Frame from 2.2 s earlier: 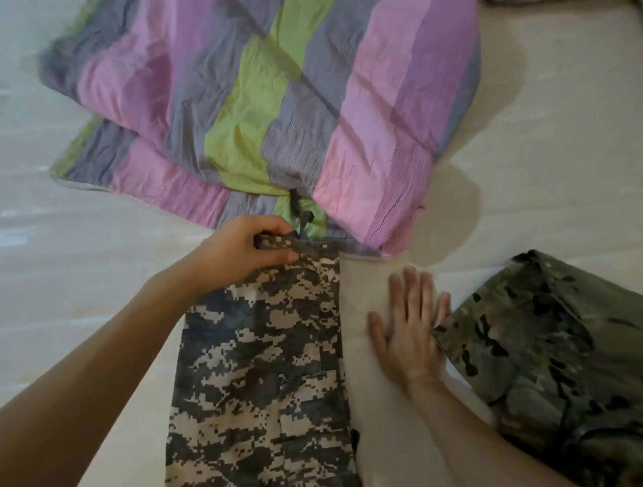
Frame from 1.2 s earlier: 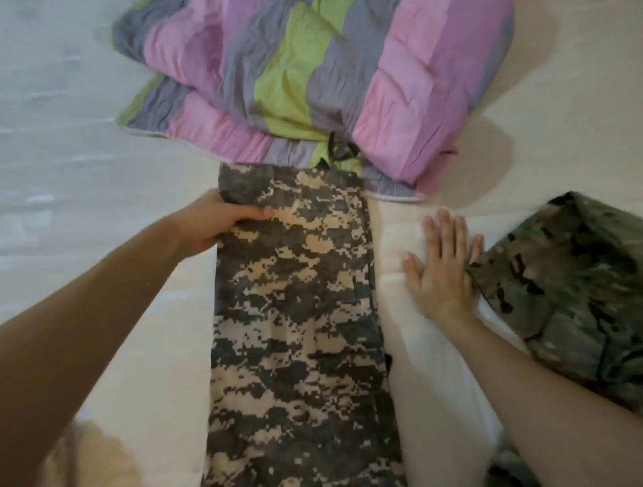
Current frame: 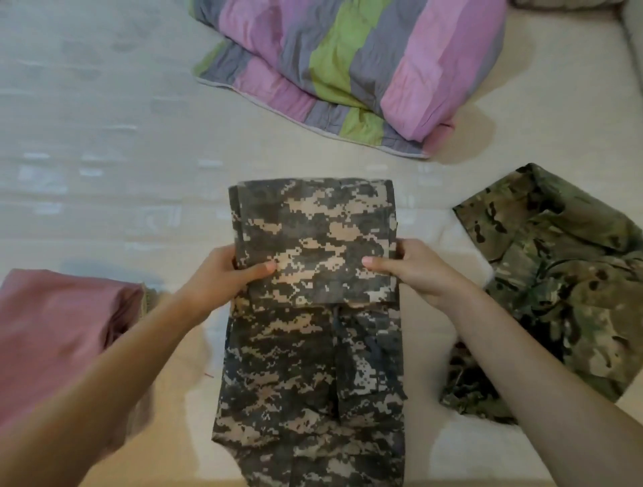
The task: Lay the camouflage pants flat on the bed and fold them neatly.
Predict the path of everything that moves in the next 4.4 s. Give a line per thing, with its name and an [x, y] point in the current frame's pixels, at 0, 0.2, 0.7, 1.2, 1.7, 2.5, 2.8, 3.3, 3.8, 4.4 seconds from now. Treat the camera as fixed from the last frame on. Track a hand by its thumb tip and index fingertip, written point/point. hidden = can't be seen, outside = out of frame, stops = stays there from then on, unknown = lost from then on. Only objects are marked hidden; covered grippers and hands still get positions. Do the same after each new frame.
gray digital camouflage pants: [313, 351] [311, 300] [311, 320] [312, 359] [310, 272] [331, 414] [339, 424] [339, 329] [330, 318] [293, 362]
left hand: [275, 264]/[273, 256] [250, 187]/[227, 159] outside/[258, 475] [265, 475]/[255, 434] [255, 367]/[235, 349] outside outside [294, 317]/[256, 284] [272, 312]/[240, 304] [263, 339]/[232, 308]
right hand: [357, 262]/[362, 251] [358, 193]/[377, 180] outside/[382, 478] [389, 464]/[395, 442] [373, 351]/[383, 340] outside outside [392, 318]/[418, 308] [390, 293]/[407, 287] [304, 437]/[306, 430]

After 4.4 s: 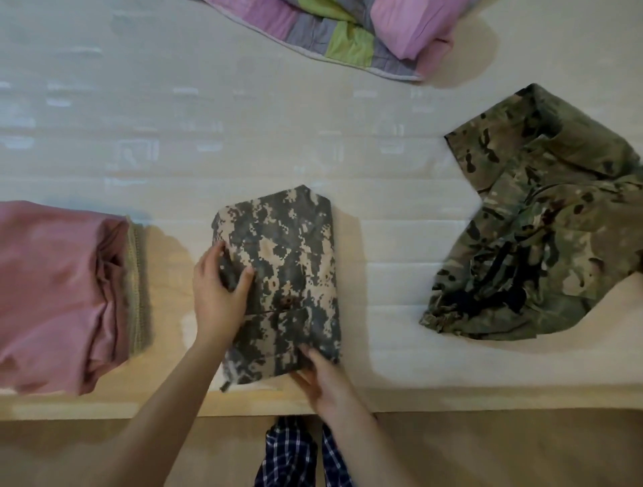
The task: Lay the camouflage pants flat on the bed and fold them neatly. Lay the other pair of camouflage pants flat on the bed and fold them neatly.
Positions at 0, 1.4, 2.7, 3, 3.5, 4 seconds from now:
gray digital camouflage pants: [279, 284] [261, 298] stops
green multicam camouflage pants: [543, 226] [570, 227] hidden hidden hidden hidden
left hand: [251, 266]/[218, 238] [467, 324]/[447, 292] unknown
right hand: [293, 352]/[296, 349] [568, 231]/[582, 169] unknown

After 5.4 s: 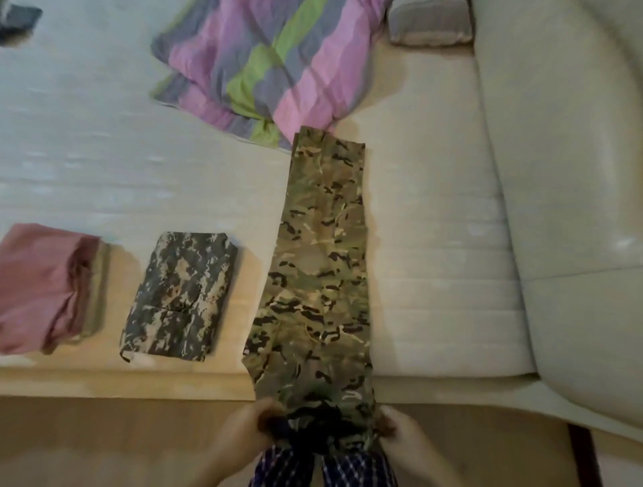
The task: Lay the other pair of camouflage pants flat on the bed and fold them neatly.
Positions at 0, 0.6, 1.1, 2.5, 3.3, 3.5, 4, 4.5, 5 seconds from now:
green multicam camouflage pants: [316, 291] [320, 264] [318, 270] [326, 287] [332, 292] [334, 291] [344, 311] [340, 290] [297, 310]
left hand: [280, 440]/[289, 421] [270, 346]/[266, 353] [271, 405]/[293, 355] [292, 336]/[285, 329] [288, 359]/[297, 320] [288, 340]/[300, 317] [290, 299]/[297, 307] [290, 303]/[274, 294] [209, 331]/[200, 315]
right hand: [366, 436]/[359, 425] [353, 318]/[356, 317] [362, 407]/[344, 360] [367, 312]/[366, 309] [379, 377]/[364, 333] [373, 359]/[362, 329] [391, 298]/[391, 291] [369, 293]/[384, 291] [306, 367]/[312, 382]

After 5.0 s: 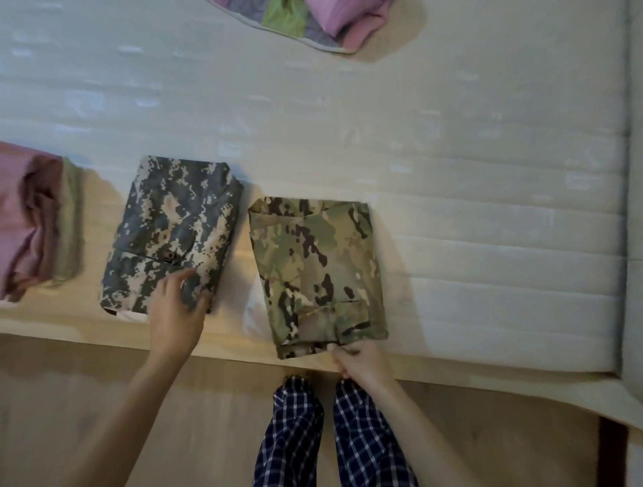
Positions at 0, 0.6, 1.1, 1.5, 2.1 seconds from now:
gray digital camouflage pants: [173, 236] [175, 238] [194, 255] [269, 271] hidden
green multicam camouflage pants: [318, 273] [320, 274] [325, 293] [391, 286] [267, 268]
left hand: [205, 293]/[192, 271] [142, 255]/[131, 243] [173, 283]/[172, 265] [257, 295]/[230, 271] [237, 294]/[238, 288]
right hand: [326, 345]/[332, 364] [340, 274]/[366, 262] [344, 320]/[343, 316] [423, 327]/[409, 313] [298, 282]/[324, 270]

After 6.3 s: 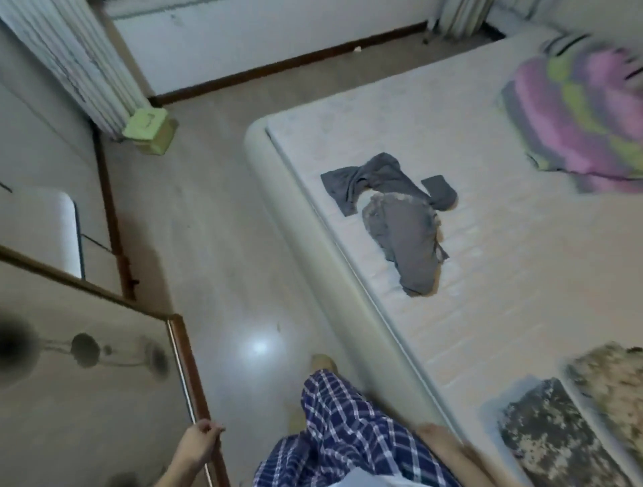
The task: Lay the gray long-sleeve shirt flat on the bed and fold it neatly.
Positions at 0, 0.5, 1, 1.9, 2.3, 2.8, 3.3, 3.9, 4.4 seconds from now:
gray zip shirt with camouflage sleeves: [405, 239] [405, 239] [405, 239] [394, 234] [404, 194] [422, 123] [430, 86] [442, 54] [483, 65]

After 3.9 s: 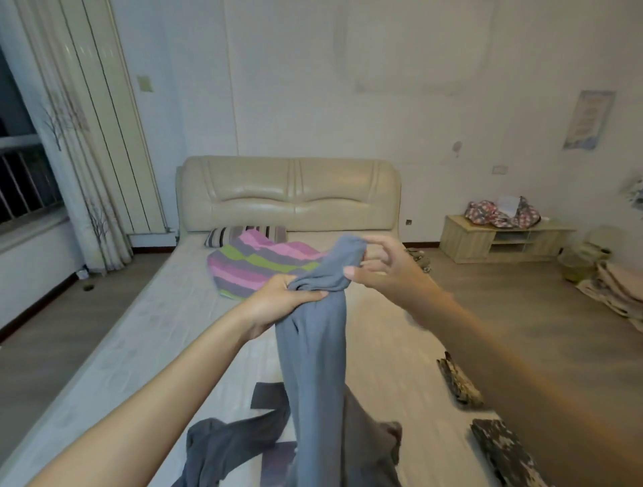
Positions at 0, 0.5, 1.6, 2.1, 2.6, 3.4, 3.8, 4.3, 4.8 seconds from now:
gray zip shirt with camouflage sleeves: [321, 387] [340, 358] [329, 312] [329, 375] [320, 486] [321, 473] [322, 455] [324, 473] [321, 477]
left hand: [329, 293]/[334, 286] [318, 268]/[319, 259] [240, 221]/[241, 210] [240, 393]/[241, 403] outside [250, 384]/[246, 388] [237, 401]/[240, 402] [315, 435]/[321, 414] [295, 390]/[284, 389]
right hand: [342, 273]/[351, 245] [381, 303]/[378, 300] [421, 236]/[422, 240] [418, 405]/[411, 401] outside [400, 402]/[401, 403] [385, 391]/[389, 388] [345, 441]/[350, 425] [361, 394]/[368, 395]

